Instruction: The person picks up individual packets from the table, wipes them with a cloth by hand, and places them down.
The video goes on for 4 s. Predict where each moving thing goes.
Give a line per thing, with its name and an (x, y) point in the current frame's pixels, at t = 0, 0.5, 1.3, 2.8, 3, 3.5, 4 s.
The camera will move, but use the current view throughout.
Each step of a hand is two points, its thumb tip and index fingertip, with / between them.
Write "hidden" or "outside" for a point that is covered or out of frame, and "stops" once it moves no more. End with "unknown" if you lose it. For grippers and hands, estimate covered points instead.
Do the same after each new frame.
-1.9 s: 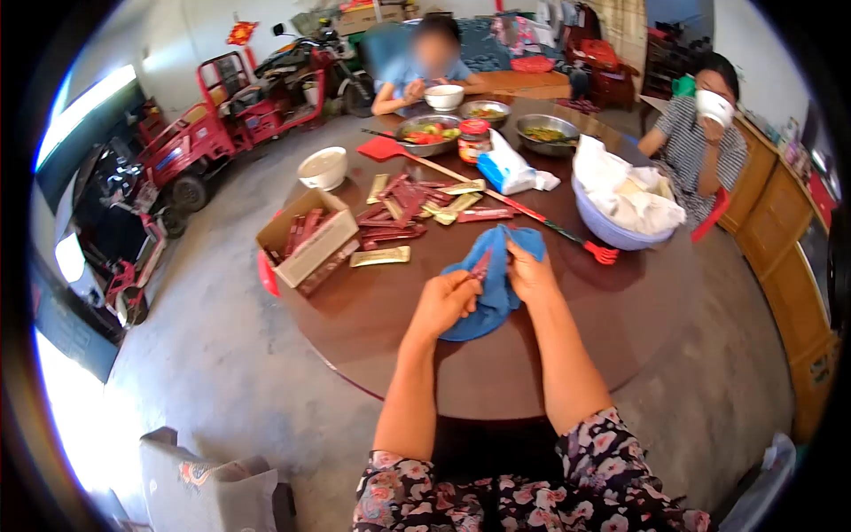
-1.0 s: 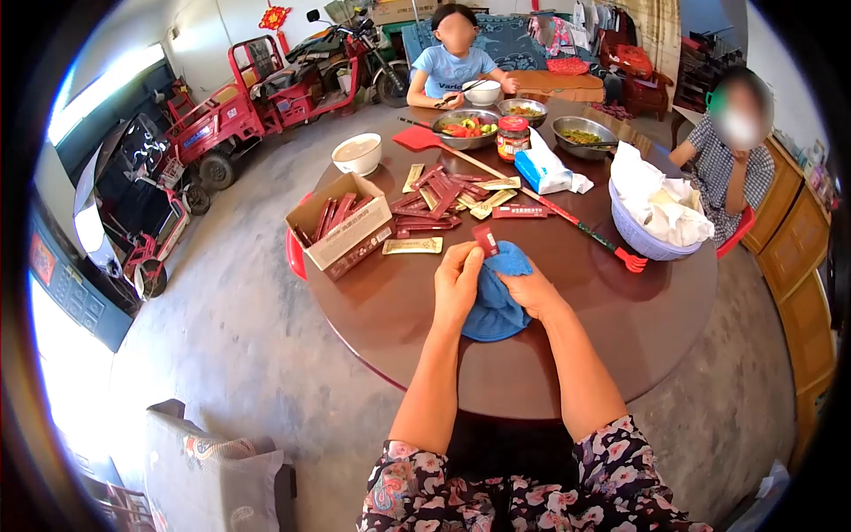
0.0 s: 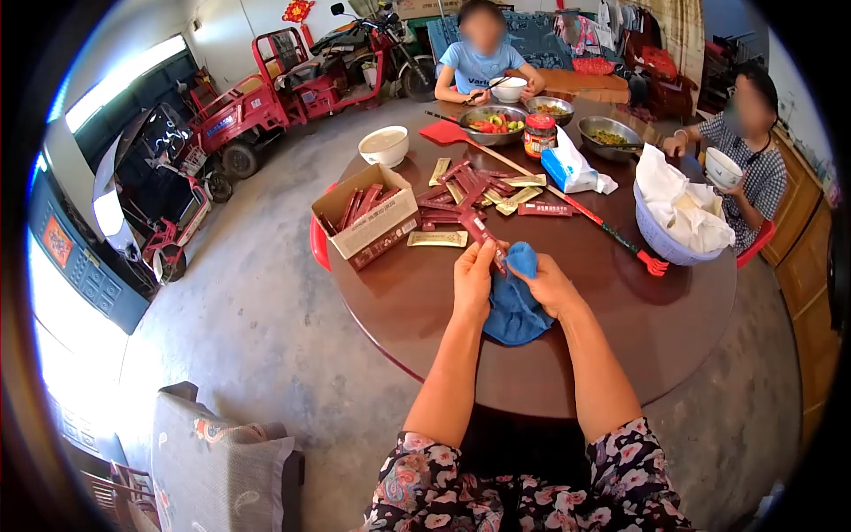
blue cloth: (515, 301) (516, 303) (520, 294) (517, 301) (516, 298) (554, 258) (536, 279)
dark red stick packet: (484, 239) (488, 230) (380, 164) hidden hidden hidden hidden
dark red stick packet: hidden hidden hidden hidden (470, 208) (506, 240) (524, 241)
dark red stick packet: (545, 209) (545, 209) (545, 209) (502, 240) (493, 242) stops
left hand: (490, 240)/(502, 245) (496, 242)/(509, 237) (377, 174)/(370, 173) (495, 250)/(492, 237) (469, 219)/(467, 210) (503, 244)/(515, 239) (518, 253)/(532, 257)
right hand: (508, 260)/(501, 262) (506, 271)/(501, 271) (538, 237)/(527, 246) (552, 241)/(530, 251) (551, 235)/(532, 242) (587, 226)/(567, 210) (533, 249)/(530, 251)

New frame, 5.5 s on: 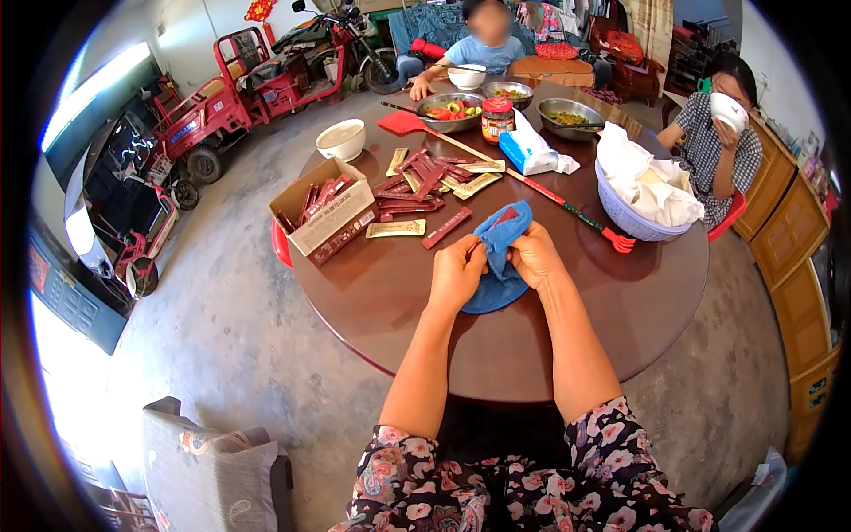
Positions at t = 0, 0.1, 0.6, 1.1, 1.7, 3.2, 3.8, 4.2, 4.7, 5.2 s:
blue cloth: (499, 259) (501, 259) (504, 255) (499, 254) (500, 257) (490, 256) (497, 259) (474, 280) (466, 291) (474, 286)
dark red stick packet: (500, 223) (502, 223) (494, 226) (506, 223) (515, 220) (499, 221) (509, 226) (464, 236) (432, 242) (451, 238)
left hand: (484, 245)/(488, 251) (486, 246)/(490, 251) (483, 244)/(487, 250) (485, 251)/(486, 246) (488, 251)/(487, 261) (477, 246)/(478, 263) (471, 237)/(481, 253) (455, 234)/(459, 236) (405, 230)/(416, 235) (454, 235)/(453, 244)
right hand: (499, 226)/(500, 225) (502, 223)/(503, 224) (507, 218)/(508, 213) (494, 233)/(500, 234) (506, 225)/(513, 228) (488, 232)/(490, 235) (503, 216)/(497, 224) (464, 248)/(459, 259) (455, 262)/(449, 270) (472, 240)/(466, 257)

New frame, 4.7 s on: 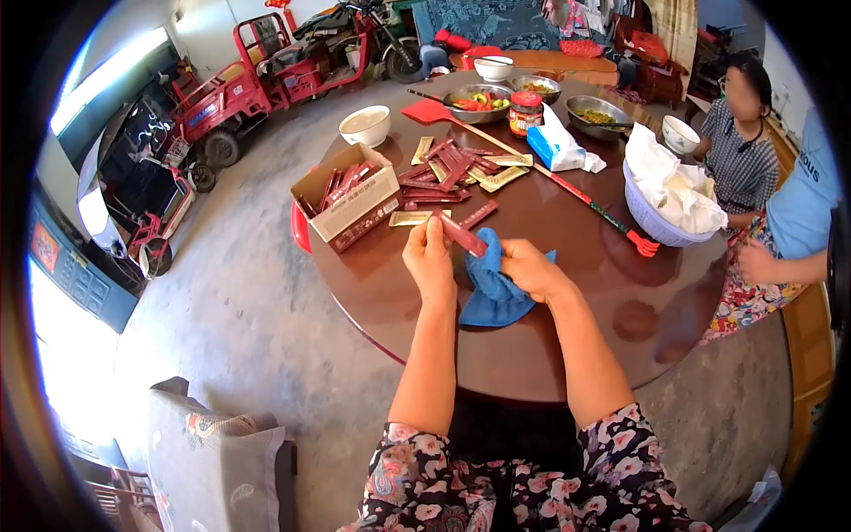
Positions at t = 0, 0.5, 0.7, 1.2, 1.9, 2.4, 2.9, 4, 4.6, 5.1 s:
blue cloth: (492, 286) (499, 281) (495, 281) (497, 282) (498, 277) (508, 262) (526, 254) (528, 257) (522, 268) (529, 264)
dark red stick packet: (460, 234) (479, 230) (461, 227) (471, 225) (452, 220) (354, 145) hidden hidden hidden hidden
dark red stick packet: (476, 217) (476, 217) (476, 217) (476, 217) (476, 217) (476, 217) (476, 217) (512, 204) (542, 205) (530, 240)
left hand: (432, 220)/(444, 225) (483, 228)/(481, 237) (462, 223)/(465, 232) (481, 228)/(478, 232) (462, 223)/(466, 223) (340, 165)/(340, 149) (460, 224)/(457, 217) (496, 229)/(500, 220) (517, 240)/(515, 232) (522, 250)/(521, 243)
right hand: (483, 256)/(476, 263) (500, 234)/(493, 251) (488, 246)/(482, 253) (490, 243)/(483, 250) (498, 234)/(488, 242) (541, 212)/(504, 216) (577, 207)/(546, 200) (557, 209)/(533, 209) (521, 228)/(518, 225) (557, 206)/(554, 204)

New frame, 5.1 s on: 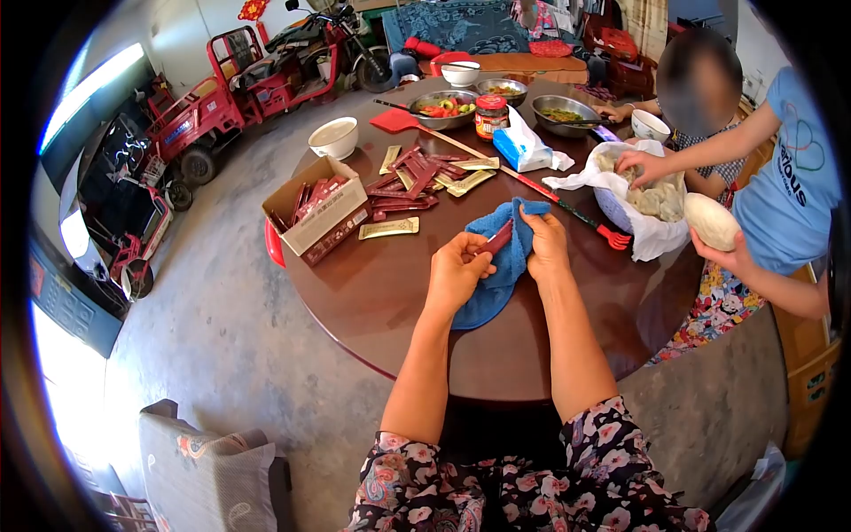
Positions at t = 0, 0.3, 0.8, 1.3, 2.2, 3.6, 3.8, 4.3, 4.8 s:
dark red stick packet: (495, 242) (491, 230) (494, 241) (485, 226) (498, 226) (495, 220) (492, 229) (502, 220) (486, 221)
left hand: (489, 252)/(487, 245) (483, 249)/(484, 248) (486, 252)/(487, 253) (477, 247)/(478, 249) (486, 256)/(482, 254) (479, 253)/(480, 256) stops
right hand: (522, 207)/(519, 205) (495, 222)/(495, 218) (524, 203)/(517, 207) (496, 219)/(495, 214) (493, 219)/(493, 218) (493, 223)/(492, 221) (509, 214)/(505, 215) (491, 223)/(494, 223) (496, 217)/(490, 219)

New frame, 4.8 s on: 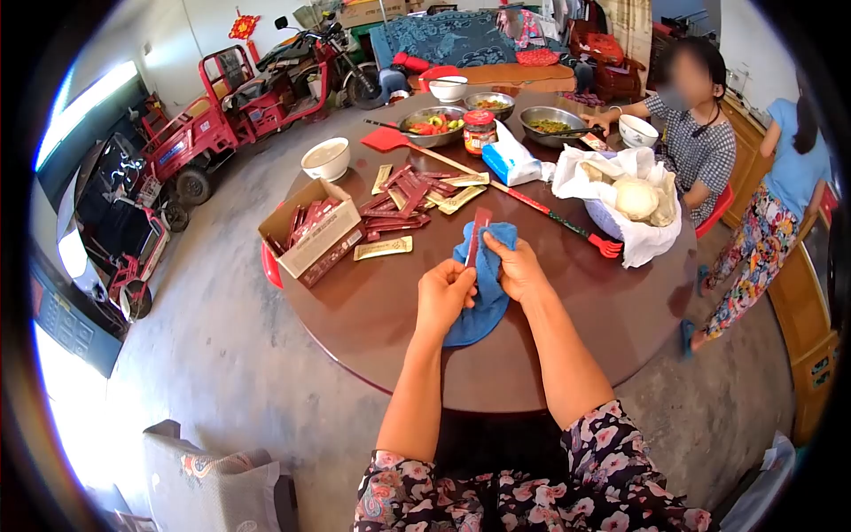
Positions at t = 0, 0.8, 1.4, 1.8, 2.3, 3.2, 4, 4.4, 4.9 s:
blue cloth: (483, 286) (461, 300) (460, 307) (460, 302) (456, 306) (461, 296) (464, 292) (464, 291) (469, 287)
dark red stick packet: (476, 239) (438, 254) (420, 250) (418, 256) (412, 251) hidden hidden hidden hidden
left hand: (472, 270)/(472, 279) (435, 254)/(441, 260) (420, 250)/(427, 259) (418, 252)/(424, 261) (416, 253)/(420, 257) (349, 222)/(338, 200) (418, 210)/(419, 194) (418, 223)/(418, 218) (430, 230)/(430, 222)
right hand: (486, 233)/(481, 236) (451, 269)/(452, 271) (448, 278)/(449, 284) (454, 254)/(450, 264) (445, 276)/(442, 276) (468, 243)/(453, 261) (476, 236)/(458, 255) (477, 236)/(458, 253) (497, 225)/(476, 232)

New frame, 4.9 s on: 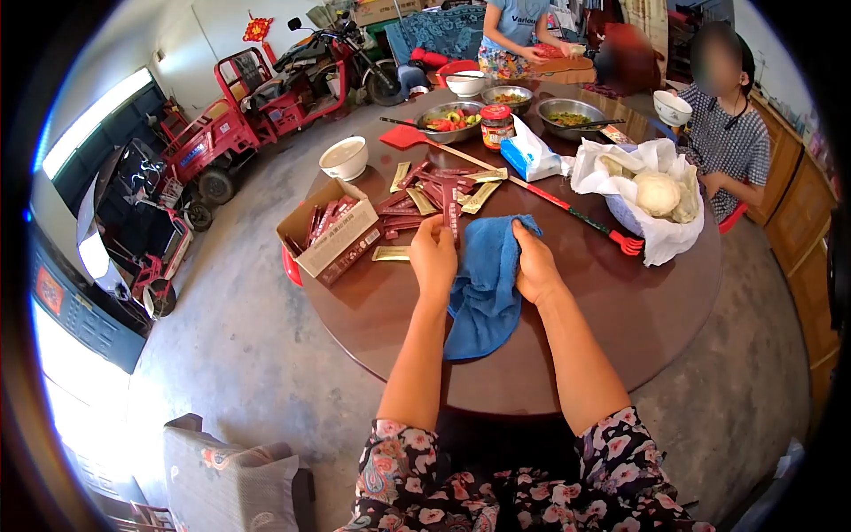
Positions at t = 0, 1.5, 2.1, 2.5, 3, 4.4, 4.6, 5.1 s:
blue cloth: (485, 286) (495, 297) (495, 288) (496, 290) (493, 288) (498, 290) (495, 292) (481, 310)
dark red stick packet: (451, 210) (514, 223) (508, 240) (505, 243) (495, 249) (518, 238) (516, 227) (468, 236)
left hand: (446, 229)/(446, 220) (482, 258)/(483, 253) (486, 261)/(485, 257) (484, 262)/(486, 256) (480, 263)/(481, 259) (493, 265)/(489, 262) (489, 262)/(483, 259) (464, 249)/(463, 246)
right hand: (514, 223)/(492, 230) (486, 250)/(492, 247) (514, 226)/(518, 230) (510, 230)/(516, 232) (526, 218)/(530, 225) (520, 222)/(516, 228) (501, 234)/(500, 239) (467, 266)/(467, 267)

